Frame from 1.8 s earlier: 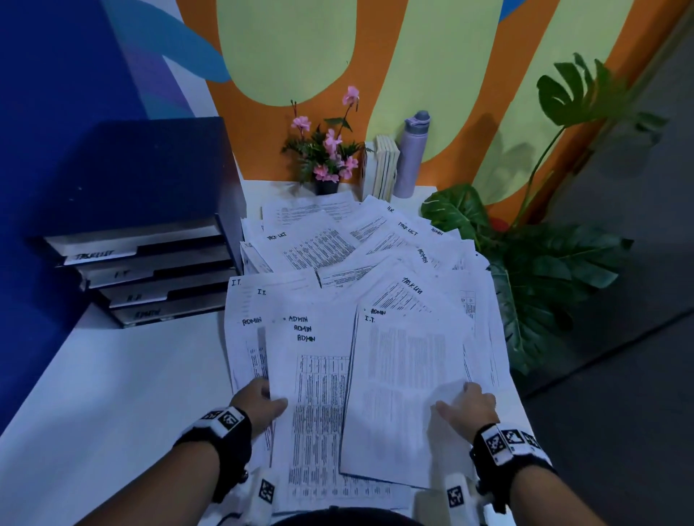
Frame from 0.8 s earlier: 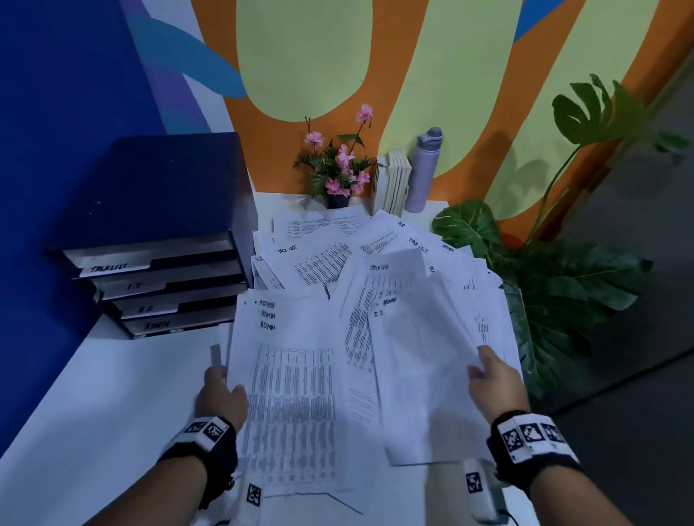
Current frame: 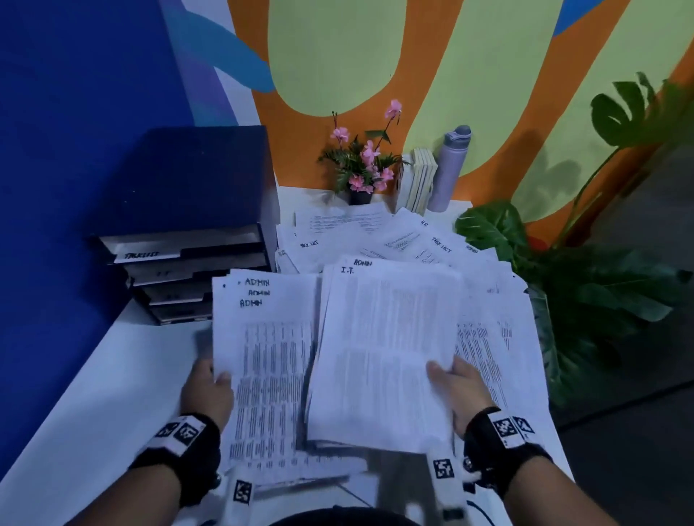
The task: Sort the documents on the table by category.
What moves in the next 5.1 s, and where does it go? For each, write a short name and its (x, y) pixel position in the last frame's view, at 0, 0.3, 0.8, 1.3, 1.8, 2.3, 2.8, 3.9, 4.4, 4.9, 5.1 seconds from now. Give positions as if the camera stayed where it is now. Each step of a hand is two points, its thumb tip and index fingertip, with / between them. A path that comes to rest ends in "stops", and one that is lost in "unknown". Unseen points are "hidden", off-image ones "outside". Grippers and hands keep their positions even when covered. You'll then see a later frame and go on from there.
paper stack marked I.T: (385, 356) (343, 391) (397, 381) (453, 372) (428, 375) (455, 322) (391, 336) (341, 353) (339, 344) (253, 392) (197, 405)
sheets marked I.T: hidden hidden (304, 370) (331, 395) (299, 390) (264, 338) (277, 392) hidden hidden hidden hidden
left hand: (220, 372)/(218, 365) (275, 394)/(277, 383) (286, 386)/(268, 371) (274, 389)/(269, 392) (224, 384)/(231, 396) (186, 361)/(195, 363) (266, 409)/(258, 417) (300, 377)/(293, 325) (291, 372)/(285, 342) (189, 387)/(196, 363) (130, 407)/(132, 394)
right hand: (428, 362)/(425, 367) (390, 385)/(394, 376) (439, 382)/(444, 376) (498, 370)/(502, 377) (474, 362)/(483, 353) (504, 328)/(494, 292) (449, 336)/(461, 315) (396, 370)/(411, 308) (371, 377)/(381, 336) (382, 370)/(372, 351) (392, 376)/(387, 358)

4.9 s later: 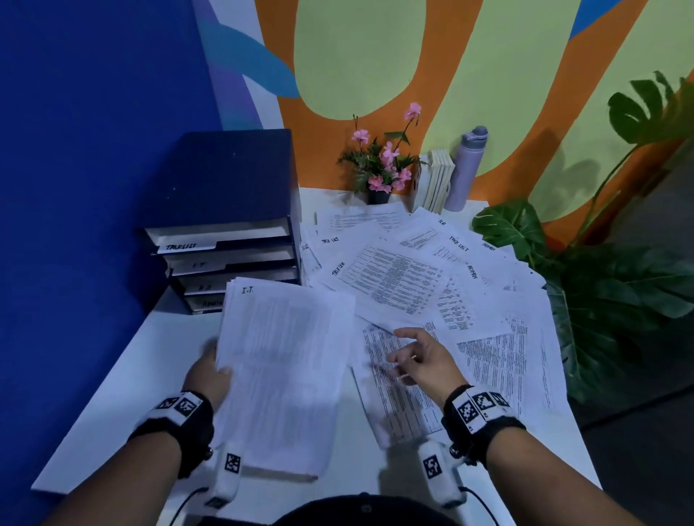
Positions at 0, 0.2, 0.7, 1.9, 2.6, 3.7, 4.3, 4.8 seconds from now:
paper stack marked I.T: (282, 374) (229, 386) (199, 385) stops
paper stack marked TASK LIST: (393, 280) (393, 280) (393, 280) (404, 301) (391, 338) (343, 383) (339, 344) (348, 354)
printed table sheet marked ADMIN: (461, 304) (461, 304) (461, 304) (470, 327) (468, 364) (445, 359) (398, 422) (442, 359)
left hand: (224, 367)/(229, 347) (170, 385)/(171, 375) (294, 330)/(271, 317) (332, 352)/(319, 331) (315, 368)/(300, 359) (279, 345)/(271, 338) (301, 349)/(295, 349) (306, 345)/(298, 347)
right hand: (404, 355)/(395, 337) (413, 362)/(408, 345) (490, 346)/(508, 328) (528, 387)/(511, 355) (523, 390)/(521, 350) (503, 294)/(499, 270) (447, 417)/(458, 387) (496, 371)/(491, 361)

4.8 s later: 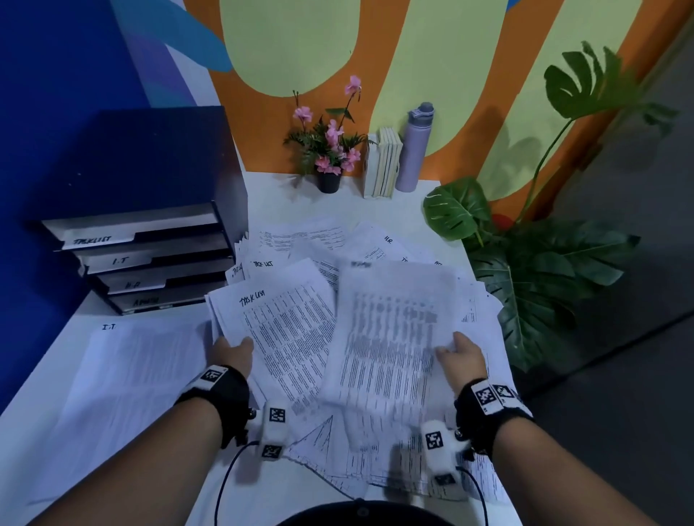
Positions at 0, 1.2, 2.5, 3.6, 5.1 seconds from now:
paper stack marked TASK LIST: (287, 345) (297, 357) (385, 426) (349, 320) (310, 293)
printed table sheet marked ADMIN: (388, 342) (391, 359) hidden hidden hidden
left hand: (247, 339)/(240, 341) (245, 342)/(244, 353) (332, 373)/(316, 362) (288, 329)/(253, 259) (268, 285)/(262, 280)
right hand: (440, 349)/(436, 340) (433, 344)/(444, 340) (489, 394)/(485, 378) (409, 327)/(421, 277) (368, 327)/(373, 332)

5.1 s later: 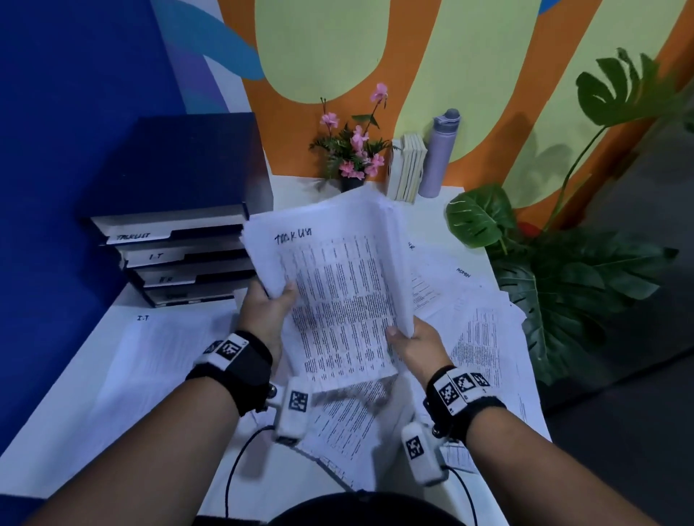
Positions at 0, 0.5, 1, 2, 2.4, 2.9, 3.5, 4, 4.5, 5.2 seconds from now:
paper stack marked TASK LIST: (334, 293) (190, 345) (152, 394) (135, 389) stops
sheets marked TASK LIST: (317, 300) (317, 300) (317, 300) (340, 321) (348, 393) (327, 358) hidden hidden hidden hidden
sheets marked H.R: (398, 280) (398, 280) (398, 280) (398, 280) (398, 289) (459, 285) (363, 373) (317, 363) (318, 341) hidden
paper stack marked I.T: hidden hidden hidden hidden hidden hidden (443, 319) (423, 333) (433, 262) (338, 356)
left hand: (293, 284)/(287, 279) (119, 385)/(119, 372) (100, 410)/(85, 379) (305, 326)/(301, 321) (305, 373)/(303, 370) (273, 352)/(264, 318) (330, 365)/(309, 344) (281, 365)/(273, 366) (272, 348)/(252, 315) (285, 353)/(272, 317)
right hand: (389, 329)/(393, 335) (338, 343)/(336, 337) (353, 349)/(358, 348) (438, 364)/(431, 356) (423, 326)/(428, 333) (508, 313)/(506, 313) (420, 371)/(411, 372) (443, 365)/(457, 361) (490, 288)/(488, 279) (401, 373)/(398, 373)

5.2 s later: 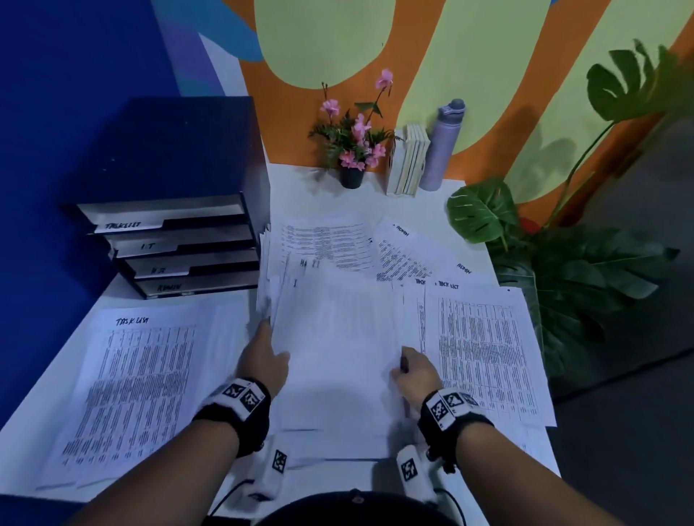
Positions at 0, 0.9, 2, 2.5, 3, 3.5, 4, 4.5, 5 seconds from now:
paper stack marked I.T: (336, 352) (323, 297) (305, 309) (307, 315) (310, 298) (235, 348) (161, 385) (141, 381) (141, 381)
sheets marked TASK LIST: hidden (335, 400) (335, 400) (335, 400) (335, 400) (335, 400) (335, 400) (335, 400) (372, 349)
sheets marked TASK LIST: (486, 352) (486, 352) (486, 352) (486, 352) (486, 352) (486, 352) (486, 352) (486, 352) (489, 338)
left hand: (282, 349)/(268, 312) (288, 307)/(245, 283) (254, 247)/(222, 243) (233, 236)/(219, 229) (260, 295)/(257, 282) (173, 360)/(171, 339) (105, 374)/(84, 337) (277, 345)/(285, 338) (333, 363)/(305, 339)
right hand: (400, 370)/(397, 370) (391, 287)/(391, 217) (353, 343)/(350, 308) (348, 353)/(349, 302) (348, 311)/(354, 293) (305, 330)/(310, 335) (329, 347)/(325, 341) (462, 355)/(465, 341) (507, 377)/(516, 351)

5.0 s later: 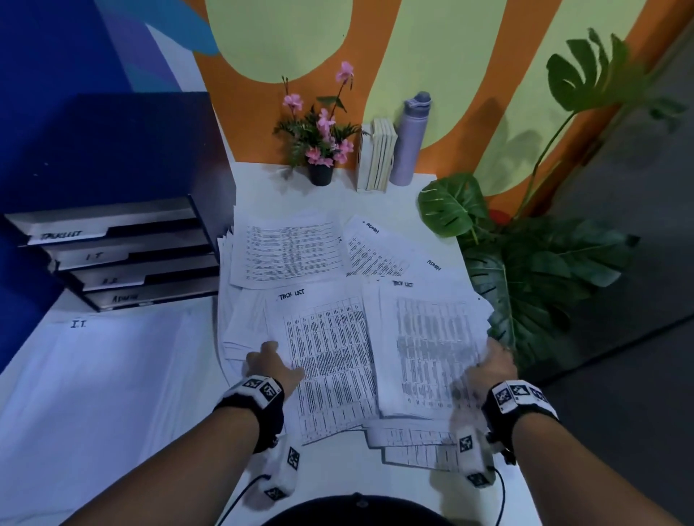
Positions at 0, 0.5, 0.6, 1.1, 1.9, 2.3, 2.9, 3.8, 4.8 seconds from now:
sheets marked TASK LIST: (327, 358) (310, 351) (310, 348) (277, 344) (272, 370) (268, 414) (261, 375) (254, 371) hidden
sheets marked TASK LIST: (432, 347) (415, 346) (418, 343) (431, 314) (401, 238) (355, 320) (350, 353) (335, 373) hidden
bundle marked TASK LIST: hidden hidden hidden hidden hidden (443, 312) (431, 311) (378, 258) (320, 250)
left hand: (301, 369)/(273, 345) (285, 362)/(264, 341) (271, 356)/(256, 336) (237, 340)/(234, 345) (232, 351)/(220, 352) (249, 355)/(242, 364) (252, 380)/(247, 352) (268, 370)/(239, 357) (273, 300)/(263, 291)
right hand: (477, 372)/(486, 345) (455, 360)/(471, 361) (463, 352)/(473, 358) (472, 326)/(472, 323) (459, 255)/(462, 263) (391, 328)/(393, 327) (440, 342)/(444, 332) (437, 272)/(439, 284) (375, 296)/(379, 264)

